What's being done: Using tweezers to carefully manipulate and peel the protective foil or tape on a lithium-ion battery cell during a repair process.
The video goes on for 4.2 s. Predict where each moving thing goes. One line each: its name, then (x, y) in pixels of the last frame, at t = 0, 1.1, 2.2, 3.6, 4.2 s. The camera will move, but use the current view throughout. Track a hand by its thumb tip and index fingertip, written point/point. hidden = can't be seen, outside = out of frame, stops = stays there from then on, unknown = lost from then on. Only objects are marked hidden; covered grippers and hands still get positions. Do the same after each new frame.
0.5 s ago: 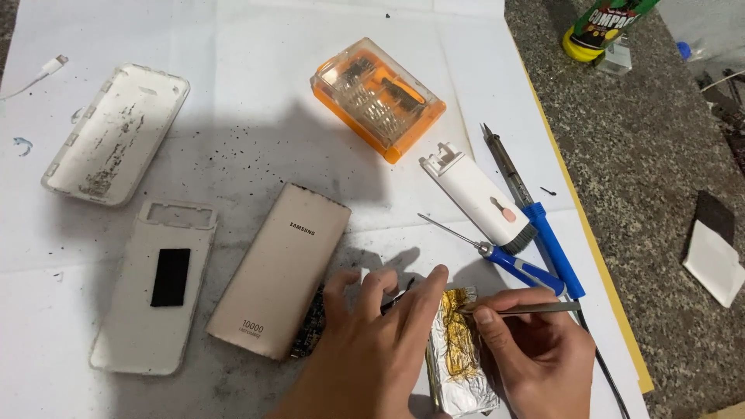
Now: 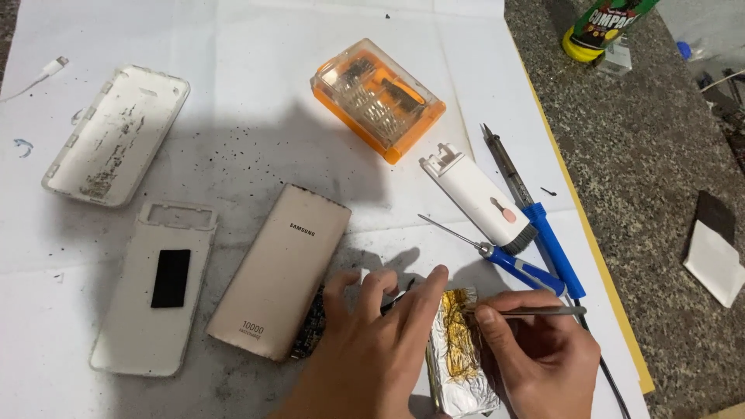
left hand: (419, 311)/(439, 272) outside/(441, 272) (413, 320)/(441, 274) (413, 313)/(439, 274) (454, 353)/(443, 277)

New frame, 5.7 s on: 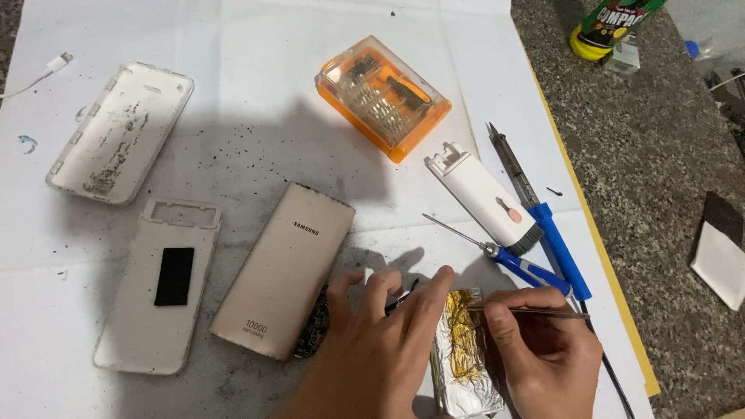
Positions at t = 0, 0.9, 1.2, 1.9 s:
left hand: (441, 333)/(446, 275) outside/(445, 272) (483, 418)/(448, 272) (488, 405)/(448, 272)

